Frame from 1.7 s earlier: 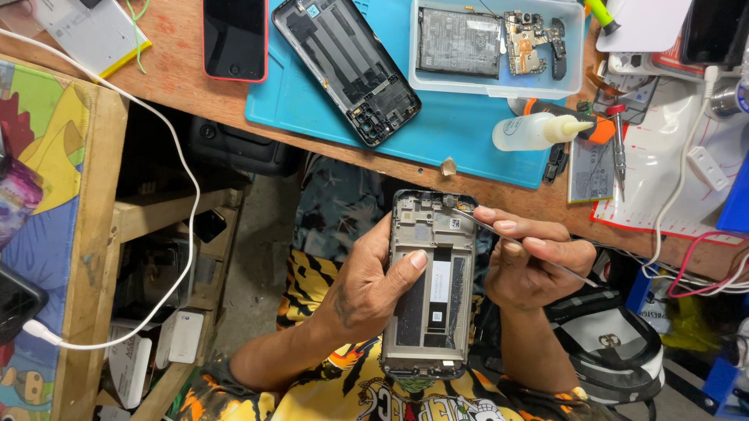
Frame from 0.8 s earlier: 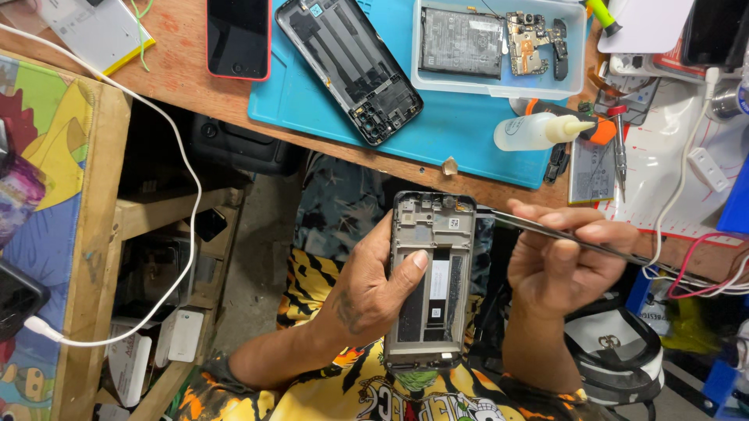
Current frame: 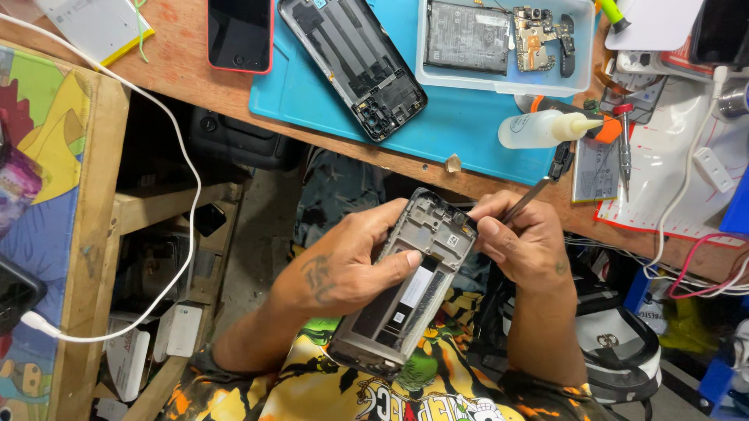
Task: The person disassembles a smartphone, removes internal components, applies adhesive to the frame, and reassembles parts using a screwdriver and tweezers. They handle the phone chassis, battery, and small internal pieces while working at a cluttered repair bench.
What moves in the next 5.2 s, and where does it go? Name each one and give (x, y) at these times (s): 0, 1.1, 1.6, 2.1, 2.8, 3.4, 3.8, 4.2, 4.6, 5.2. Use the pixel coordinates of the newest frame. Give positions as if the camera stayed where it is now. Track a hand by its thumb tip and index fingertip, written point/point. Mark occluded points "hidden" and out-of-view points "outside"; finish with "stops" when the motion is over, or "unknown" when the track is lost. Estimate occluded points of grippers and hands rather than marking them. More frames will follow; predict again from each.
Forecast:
gray smartphone chassis: (404, 282) (353, 117) (399, 120) (405, 122) (393, 129) (345, 136) (362, 134) (390, 131) (399, 132) (405, 134)
thin metal pry tool: (515, 209) (527, 222) (507, 249) (506, 248) (505, 232) (507, 257) (523, 262) stops
left hand: (419, 258)/(432, 235) (379, 138)/(386, 92) (409, 141)/(437, 111) (412, 148)/(441, 116) (386, 141)/(426, 126) (376, 165)/(363, 101) (366, 146)/(397, 92) (383, 144)/(433, 92) (389, 143)/(443, 96) (392, 152)/(453, 108)
right hand: (486, 221)/(472, 217) (516, 226)/(478, 219) (475, 241)/(502, 237) (468, 244)/(496, 239) (477, 236)/(495, 223) (482, 258)/(494, 240) (485, 258)/(506, 243) (475, 267)/(496, 255) stops

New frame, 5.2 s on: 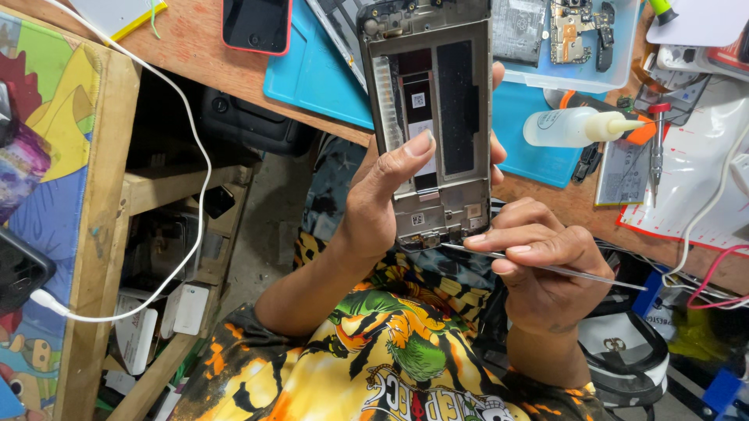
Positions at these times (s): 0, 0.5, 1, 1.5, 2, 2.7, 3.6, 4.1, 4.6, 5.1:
gray smartphone chassis: (431, 120) (439, 123) (450, 129) (441, 127) (442, 129) stops
thin metal pry tool: (543, 267) (541, 267) (540, 268) (536, 274) (534, 281) stops
left hand: (417, 138)/(482, 96) (420, 146)/(487, 122) (427, 138)/(487, 130) (415, 126)/(483, 103) (412, 123)/(485, 103) (410, 124)/(487, 104) (411, 125)/(489, 107) (411, 125)/(488, 106) (414, 135)/(488, 110) (413, 133)/(488, 111)
right hand: (497, 268)/(514, 253) (497, 273)/(508, 254) (488, 267)/(499, 250) (493, 271)/(509, 257) (494, 276)/(516, 262) (490, 284)/(515, 266) (491, 286)/(512, 271) (492, 285)/(511, 269) (493, 279)/(511, 264) (487, 283)/(505, 268)

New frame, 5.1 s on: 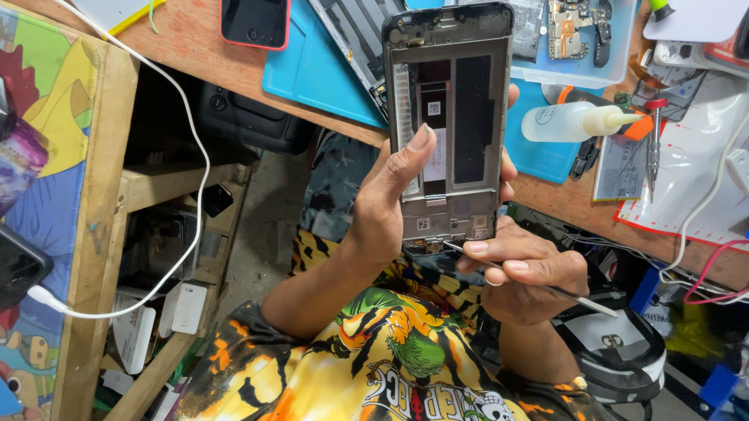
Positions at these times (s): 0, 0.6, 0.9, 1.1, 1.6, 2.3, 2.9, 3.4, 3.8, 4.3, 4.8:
gray smartphone chassis: (448, 129) (450, 134) (451, 135) (453, 136) (430, 125) (401, 131) (401, 136) (405, 141) (399, 134) (393, 127) (402, 142)
thin metal pry tool: (531, 278) (531, 282) (532, 284) (531, 286) (551, 265) (481, 273) (507, 261) (518, 256) (538, 264) (561, 306) (498, 314)
small earpiece speaker: hidden hidden hidden hidden hidden hidden hidden (454, 227) (456, 239) (490, 250) (494, 246)
left hand: (416, 129)/(490, 108) (418, 131)/(494, 113) (419, 133)/(495, 116) (419, 134)/(495, 117) (417, 150)/(462, 89) (426, 195)/(411, 87) (425, 208)/(416, 94) (422, 213)/(424, 89) (409, 191)/(420, 88) (371, 141)/(423, 89) (386, 142)/(438, 103)
right hand: (489, 279)/(507, 264) (492, 282)/(513, 266) (494, 284)/(516, 268) (495, 285)/(513, 271) (539, 274)/(553, 247) (442, 231)/(468, 200) (451, 228)/(465, 215) (457, 235)/(465, 226) (464, 242)/(470, 234) (498, 256)/(508, 244) (500, 238)/(506, 257)

